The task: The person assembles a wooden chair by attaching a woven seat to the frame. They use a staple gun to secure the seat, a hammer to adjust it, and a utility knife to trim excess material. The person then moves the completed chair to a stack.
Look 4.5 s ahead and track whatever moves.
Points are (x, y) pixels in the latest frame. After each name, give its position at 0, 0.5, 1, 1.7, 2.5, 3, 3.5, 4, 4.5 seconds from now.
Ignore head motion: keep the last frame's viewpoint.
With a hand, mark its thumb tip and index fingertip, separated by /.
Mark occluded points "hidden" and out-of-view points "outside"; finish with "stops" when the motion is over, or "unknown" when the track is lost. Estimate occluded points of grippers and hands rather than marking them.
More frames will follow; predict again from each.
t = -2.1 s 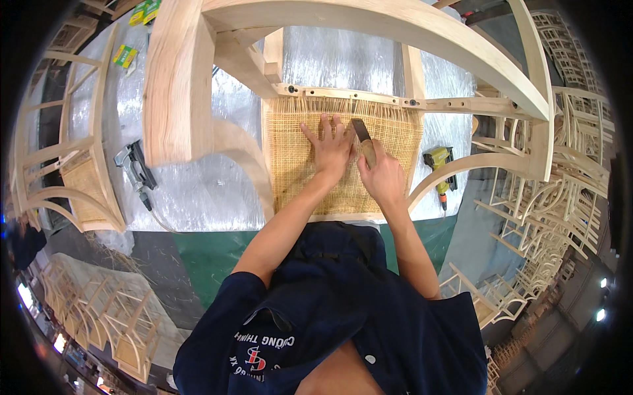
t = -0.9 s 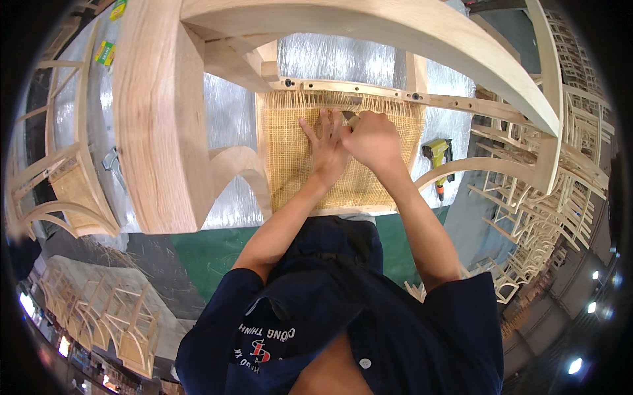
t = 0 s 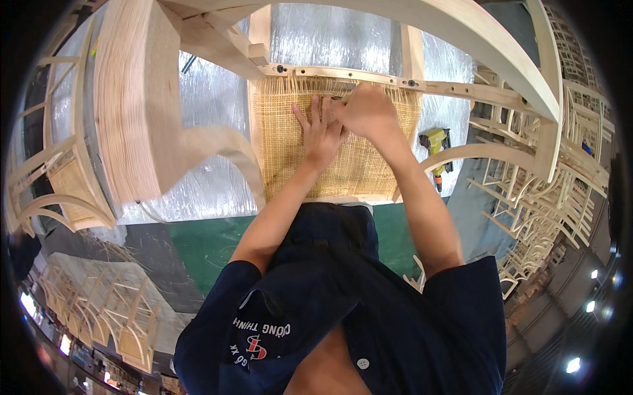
flat-bladed chisel with wooden handle: (346, 100) (444, 196) (413, 168) stops
yellow-green pneumatic staple gun: (436, 150) (436, 150) (438, 146) (426, 229) (360, 129) (359, 130) (352, 128) (377, 166) (442, 210)
left hand: (346, 126)/(343, 107) (344, 125)/(347, 99) (342, 179)/(342, 155) (264, 172)/(224, 159) (268, 171)/(253, 153) (269, 172)/(256, 152) (269, 170)/(256, 154) (266, 164)/(245, 146) (270, 170)/(246, 161)
right hand: (338, 106)/(351, 117) (426, 194)/(432, 189) (425, 149)/(434, 148) (414, 218)/(417, 209) (352, 116)/(356, 118) (348, 119)/(358, 119) (343, 120)/(347, 121) (365, 156)/(369, 153) (437, 203)/(446, 191)

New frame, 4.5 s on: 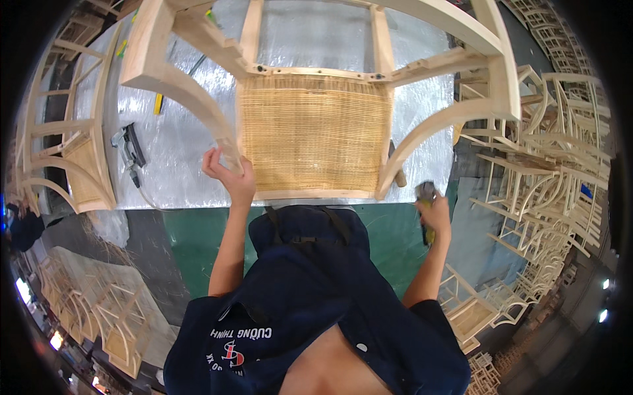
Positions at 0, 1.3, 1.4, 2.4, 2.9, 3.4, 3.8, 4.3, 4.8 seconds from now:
flat-bladed chisel with wooden handle: (398, 170) (398, 170) (398, 170) (418, 174) (390, 154) (387, 153) (385, 152) (386, 150) (379, 146)
yellow-green pneumatic staple gun: (427, 207) (427, 159) stops
left hand: (247, 155)/(225, 142) (367, 168)/(373, 140) (367, 168)/(373, 140) (372, 169)/(374, 134) (373, 169)/(375, 135) (372, 169)/(375, 134) (336, 149)/(330, 123) (274, 134)/(259, 115) (273, 138)/(262, 117)
right hand: (422, 202)/(432, 189) (373, 145)/(381, 139) (377, 146)/(385, 141) (417, 184)/(425, 175) (392, 161)/(402, 159) (389, 160)/(398, 156) (387, 162)/(394, 161) (387, 162)/(395, 162) (379, 162)/(383, 162)

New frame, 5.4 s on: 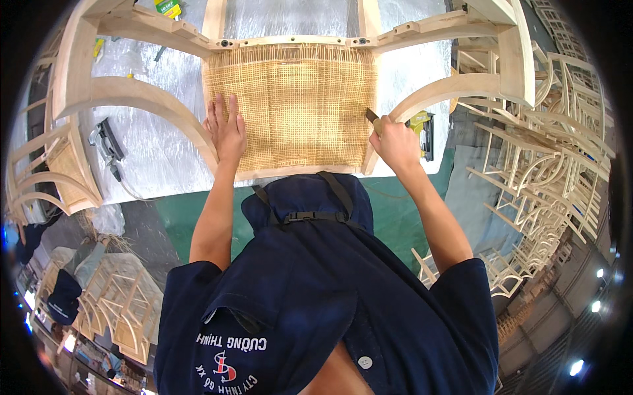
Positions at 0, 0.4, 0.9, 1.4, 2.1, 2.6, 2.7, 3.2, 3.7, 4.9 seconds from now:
flat-bladed chisel with wooden handle: (377, 122) (373, 123) (379, 130) (376, 134) (375, 137) (377, 136) (377, 137) (367, 137) (399, 171) hidden
right hand: (379, 134)/(387, 133) (374, 134)/(381, 134) (378, 137)/(387, 132) (376, 144)/(385, 140) (377, 150)/(386, 144) (379, 151)/(387, 140) (380, 150)/(387, 140) (366, 150)/(375, 148) (407, 181)/(407, 167) (428, 127)/(443, 125)

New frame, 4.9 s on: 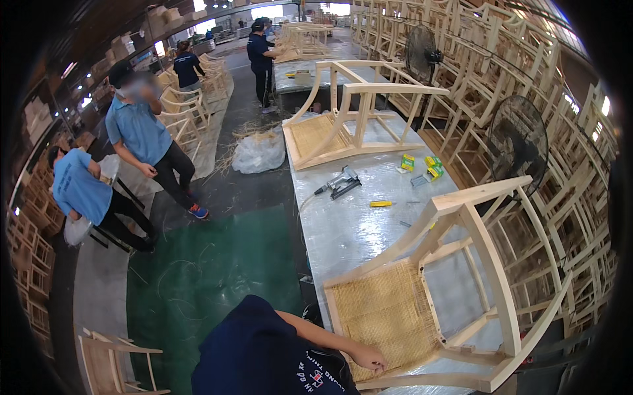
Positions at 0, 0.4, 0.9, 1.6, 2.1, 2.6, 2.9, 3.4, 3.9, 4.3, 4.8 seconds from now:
yellow-green pneumatic staple gun: hidden (442, 389) (389, 333) (343, 304) (361, 328) (402, 365) (409, 366) (408, 367) (402, 372) (397, 373) (371, 342)
left hand: (376, 372)/(383, 372) (420, 389)/(435, 378) (399, 328)/(401, 326) (343, 308)/(345, 295) (353, 332)/(355, 322) (388, 358)/(395, 352) (397, 358)/(403, 352) (394, 360)/(400, 353) (387, 363)/(394, 355) (383, 363)/(389, 356) (357, 337)/(363, 330)
right hand: outside (414, 394)/outside (374, 348)/(383, 341) outside outside stops

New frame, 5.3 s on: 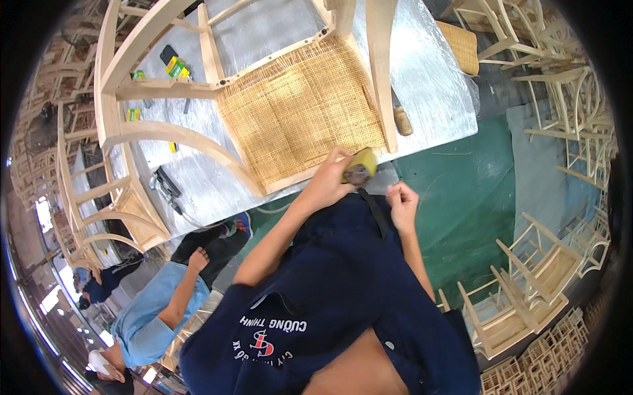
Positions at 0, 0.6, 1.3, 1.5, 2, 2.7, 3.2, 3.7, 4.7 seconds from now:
flat-bladed chisel with wooden handle: (400, 114) (400, 114) (400, 114) (400, 114) (412, 128) (433, 152) (337, 156) (300, 156) (235, 130)
yellow-green pneumatic staple gun: (358, 169) (476, 166) (413, 70) (417, 66) (410, 81) stops
left hand: (356, 184)/(357, 159) (467, 192)/(474, 177) (323, 183)/(318, 175) (296, 181)/(293, 176) (230, 145)/(232, 142) (243, 144)/(246, 143) (258, 137)/(255, 134) (258, 142)/(259, 138) (260, 142)/(260, 138)
right hand: (389, 185)/(390, 192) (478, 164)/(481, 156) (408, 75)/(412, 46) (413, 73)/(414, 55) (389, 109)/(394, 101) (425, 146)/(435, 147) (344, 162)/(352, 155) (317, 166)/(321, 154) (247, 136)/(253, 130)

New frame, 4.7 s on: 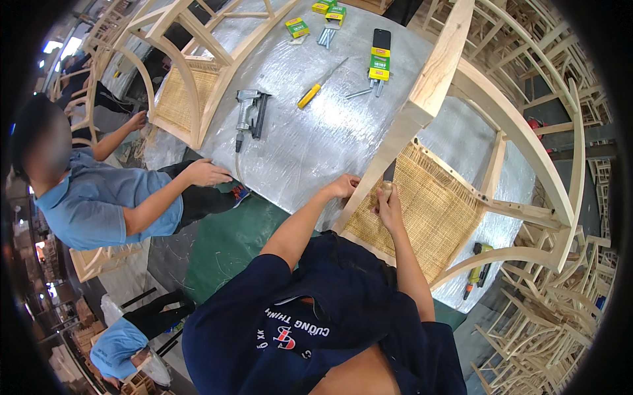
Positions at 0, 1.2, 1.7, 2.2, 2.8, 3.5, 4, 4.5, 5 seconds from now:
flat-bladed chisel with wooden handle: (387, 182) (374, 180) (368, 183) (370, 183) (393, 197) (413, 239) (389, 212) (388, 207) (378, 197)
right hand: (380, 188)/(382, 186) (368, 197)/(378, 186) (368, 199)/(377, 184) (371, 200)/(379, 183) (385, 209)/(398, 192) (402, 249)/(412, 241) (390, 228)/(395, 210) (389, 221)/(395, 209) (377, 214)/(383, 210)

